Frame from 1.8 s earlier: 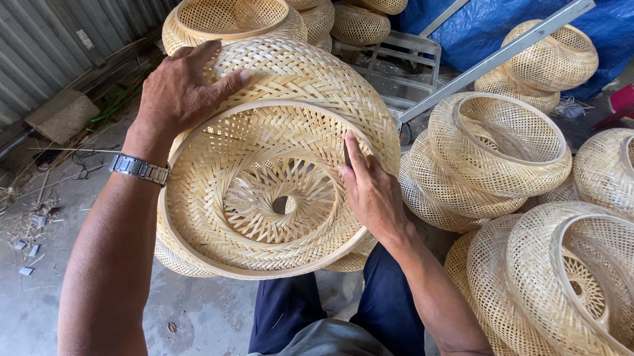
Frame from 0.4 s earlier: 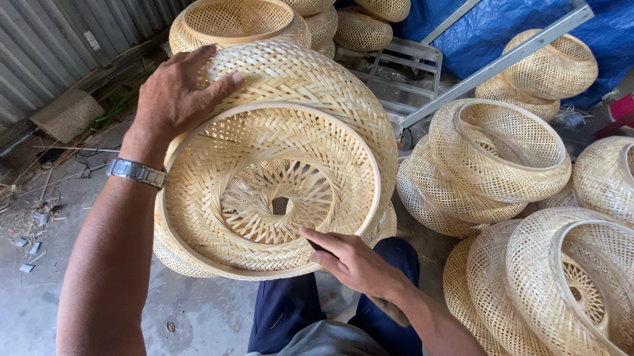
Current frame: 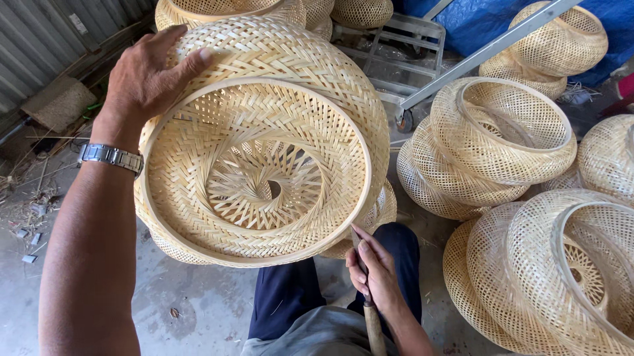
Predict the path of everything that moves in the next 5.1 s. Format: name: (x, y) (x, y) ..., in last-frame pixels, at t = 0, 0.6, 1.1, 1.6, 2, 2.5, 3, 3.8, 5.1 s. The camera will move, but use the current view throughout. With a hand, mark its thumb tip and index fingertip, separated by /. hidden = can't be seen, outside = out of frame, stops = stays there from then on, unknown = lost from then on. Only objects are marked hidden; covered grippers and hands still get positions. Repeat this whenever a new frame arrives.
woven bamboo lampshade: (263, 145) (265, 145) (265, 147) (264, 147) (266, 146) (265, 146) (267, 143) (260, 148) (327, 159)
wooden-handled knife: (369, 299) (375, 228) (374, 251) (372, 275) (363, 260) (358, 275) (357, 298) (355, 269) (461, 247)
left hand: (209, 62)/(178, 29) (211, 61)/(181, 27) (215, 64)/(182, 32) (212, 65)/(179, 33) (211, 67)/(179, 31) (214, 66)/(181, 27) (218, 55)/(192, 28) (197, 65)/(166, 35) (198, 159)/(216, 142)
right hand: (366, 245)/(354, 227) (360, 219)/(371, 185) (362, 213)/(363, 182) (352, 231)/(352, 210) (351, 211)/(355, 203) (327, 234)/(332, 224) (340, 248)/(329, 243) (361, 225)/(340, 234) (452, 201)/(455, 186)

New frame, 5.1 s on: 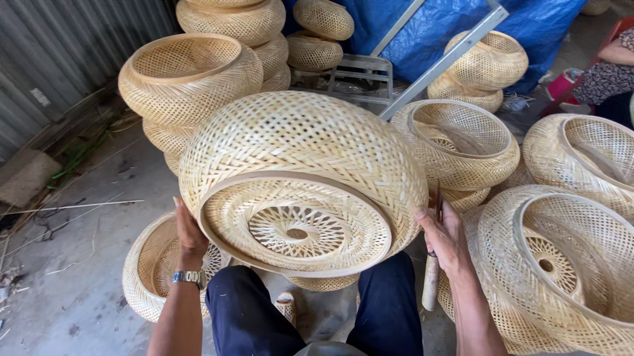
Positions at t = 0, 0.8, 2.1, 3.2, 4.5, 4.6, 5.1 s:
woven bamboo lampshade: (302, 185) (327, 216) (327, 228) (340, 243) (343, 239) stops
wooden-handled knife: (434, 249) (457, 246) (484, 244) (471, 167) (461, 174) (460, 176) (426, 131)
left hand: (178, 200)/(194, 182) (215, 232)/(239, 218) (248, 224)/(257, 218) (253, 232)/(261, 224) stops
right hand: (418, 209)/(420, 195) (413, 222)/(431, 188) (431, 254)/(419, 207) (387, 213)/(362, 172) (389, 188)/(369, 164) (387, 188)/(371, 163) (348, 181)/(324, 155)

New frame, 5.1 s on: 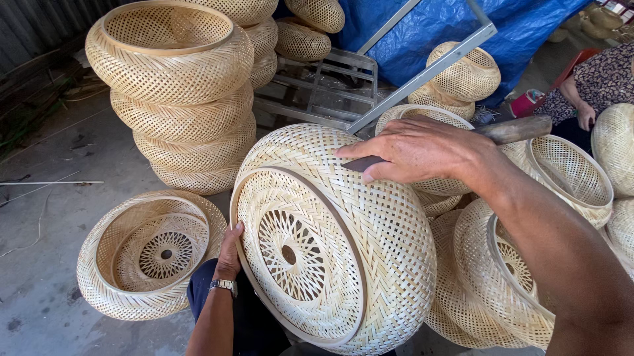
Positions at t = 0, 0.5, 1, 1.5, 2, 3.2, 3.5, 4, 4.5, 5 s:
wooden-handled knife: (448, 143) (448, 145) (458, 173) (487, 158) (450, 170) (451, 166) (444, 167) (437, 149) (449, 145) (445, 156)
right hand: (363, 185)/(337, 156) (360, 173)/(337, 169) (371, 187)/(336, 178) (402, 146)/(385, 130) (366, 188)/(348, 161) (371, 178)/(351, 160) (365, 180)/(350, 154) (363, 163)/(342, 142) (375, 162)/(354, 131) (374, 184)/(345, 144)

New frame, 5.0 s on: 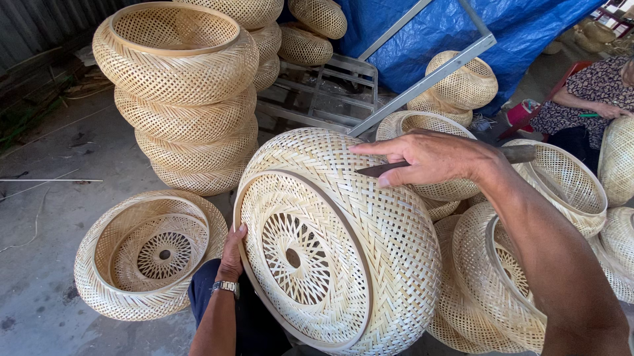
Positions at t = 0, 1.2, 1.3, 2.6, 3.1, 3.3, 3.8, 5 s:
wooden-handled knife: (448, 162) (475, 167) (472, 170) (482, 163) (474, 179) (465, 175) (454, 170) (449, 151)
right hand: (378, 188)/(350, 148) (400, 192)/(369, 157) (397, 201)/(368, 162) (406, 179)/(386, 149) (394, 203)/(375, 161) (386, 203)/(363, 158) (379, 189)/(360, 165) (374, 153)/(360, 140)

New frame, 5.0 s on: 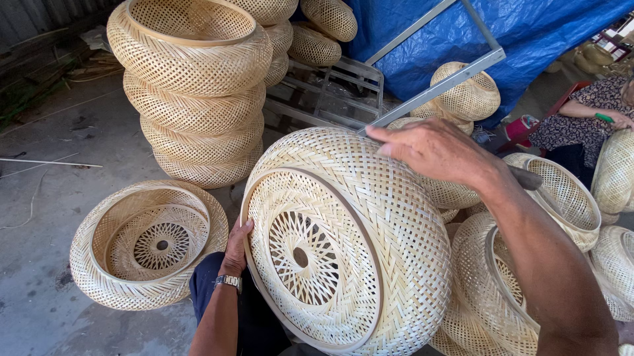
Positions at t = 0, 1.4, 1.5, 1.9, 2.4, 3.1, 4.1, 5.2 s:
wooden-handled knife: (462, 157) (488, 192) (478, 190) (454, 162) (447, 147) (435, 138) (498, 216) (491, 207)
right hand: (387, 155)/(373, 142) (407, 227)/(383, 182) (394, 222)/(367, 178) (382, 164)/(365, 148) (380, 137)/(364, 118) (397, 130)/(399, 92) (425, 216)/(410, 183) (422, 217)/(400, 172)

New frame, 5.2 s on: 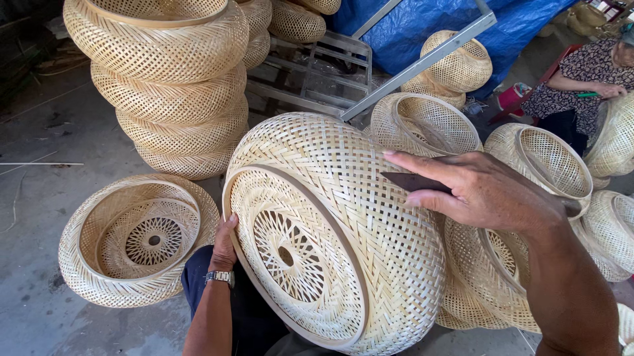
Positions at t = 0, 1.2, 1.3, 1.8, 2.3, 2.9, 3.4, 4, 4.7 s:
woven bamboo lampshade: (333, 234) (332, 227) (334, 227) (340, 229) (343, 230) (344, 232) (344, 231) (345, 231) (350, 235)
wooden-handled knife: (479, 194) (460, 188) (450, 170) (435, 127) (428, 118) (421, 119) (426, 119) (430, 113) (398, 85)
right hand: (408, 209)/(384, 161) (432, 177)/(422, 166) (415, 160)/(408, 148) (374, 145)/(358, 118) (363, 143)/(347, 131) (357, 121)/(348, 105) (356, 146)/(338, 124) (361, 105)/(358, 85) (320, 127)/(307, 108)

